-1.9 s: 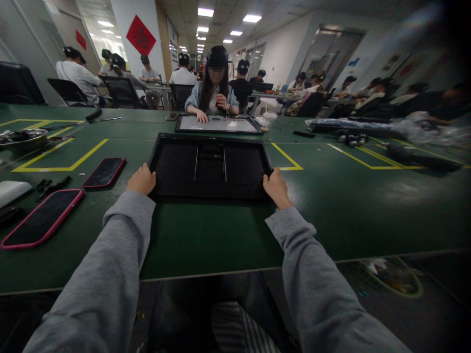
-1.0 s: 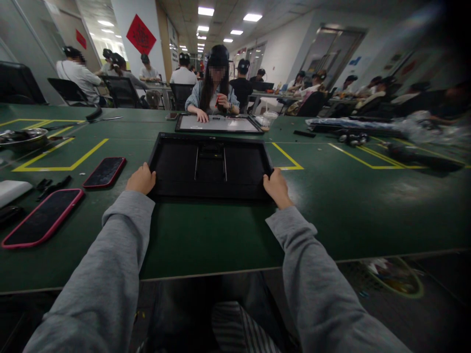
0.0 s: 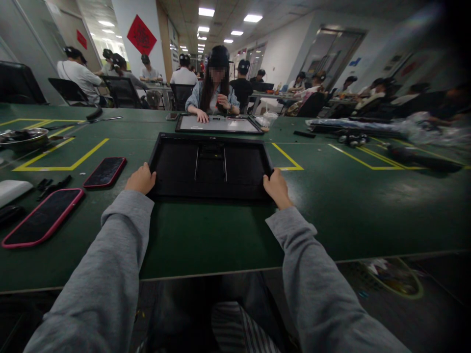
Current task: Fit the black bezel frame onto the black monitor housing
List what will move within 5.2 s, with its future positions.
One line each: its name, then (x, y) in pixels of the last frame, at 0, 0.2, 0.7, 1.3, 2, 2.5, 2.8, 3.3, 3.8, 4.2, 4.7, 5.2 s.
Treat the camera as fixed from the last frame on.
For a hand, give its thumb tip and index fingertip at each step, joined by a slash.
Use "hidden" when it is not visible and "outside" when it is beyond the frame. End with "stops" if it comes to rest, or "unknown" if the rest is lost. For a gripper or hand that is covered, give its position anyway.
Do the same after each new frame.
black rectangular bezel frame: (212, 136) (212, 136) (212, 136) (211, 136) (211, 136) (212, 136) (212, 136) (212, 138) (212, 139) (211, 138) (215, 118) (214, 123)
left hand: (155, 173)/(147, 165) (155, 173)/(147, 165) (155, 173)/(146, 163) (155, 173)/(145, 163) (155, 173)/(145, 163) (155, 173)/(146, 163) (155, 173)/(146, 163) (155, 174)/(145, 163) (156, 174)/(146, 163) (150, 171)/(147, 165) (146, 163)/(142, 152) (147, 166)/(145, 157)
right hand: (266, 176)/(273, 169) (266, 176)/(273, 169) (266, 176)/(273, 170) (266, 176)/(273, 170) (266, 176)/(273, 170) (266, 176)/(273, 170) (266, 176)/(273, 170) (265, 177)/(273, 170) (265, 177)/(273, 170) (273, 177)/(274, 170) (279, 170)/(282, 160) (277, 171)/(278, 162)

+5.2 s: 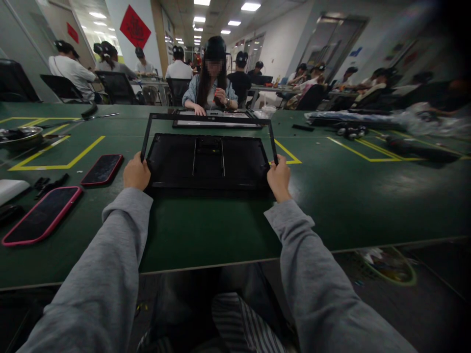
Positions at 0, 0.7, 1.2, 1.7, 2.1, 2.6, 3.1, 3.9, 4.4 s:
black rectangular bezel frame: (210, 118) (211, 125) (212, 127) (211, 130) stops

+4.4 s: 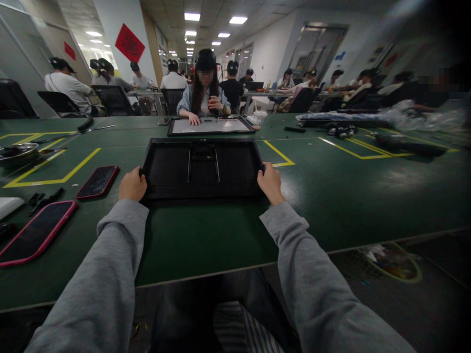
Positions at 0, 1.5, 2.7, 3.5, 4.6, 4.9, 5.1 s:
black rectangular bezel frame: (203, 140) (203, 140) (203, 140) (203, 140) (203, 140) (201, 121) (198, 82)
left hand: (144, 176)/(140, 167) (143, 176)/(139, 168) (143, 176)/(139, 168) (143, 176)/(139, 168) (143, 176)/(139, 168) (139, 170)/(132, 158) (128, 165)/(113, 151)
right hand: (261, 171)/(261, 163) (263, 172)/(262, 163) (263, 172)/(262, 164) (261, 171)/(262, 164) (266, 173)/(262, 163) (269, 165)/(271, 152) (275, 158)/(283, 142)

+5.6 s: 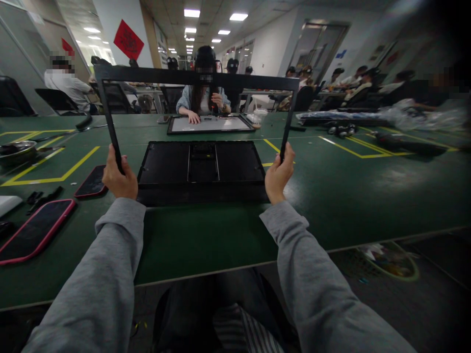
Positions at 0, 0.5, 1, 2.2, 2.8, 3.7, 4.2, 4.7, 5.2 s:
black rectangular bezel frame: (199, 78) (201, 131) (202, 139) stops
left hand: (126, 161)/(112, 146) (140, 172)/(136, 161) (141, 176)/(139, 166) (143, 176)/(139, 165) (147, 177)/(140, 165) stops
right hand: (279, 158)/(286, 140) (266, 170)/(265, 160) (264, 171)/(262, 162) (262, 171)/(261, 162) (258, 172)/(261, 162) stops

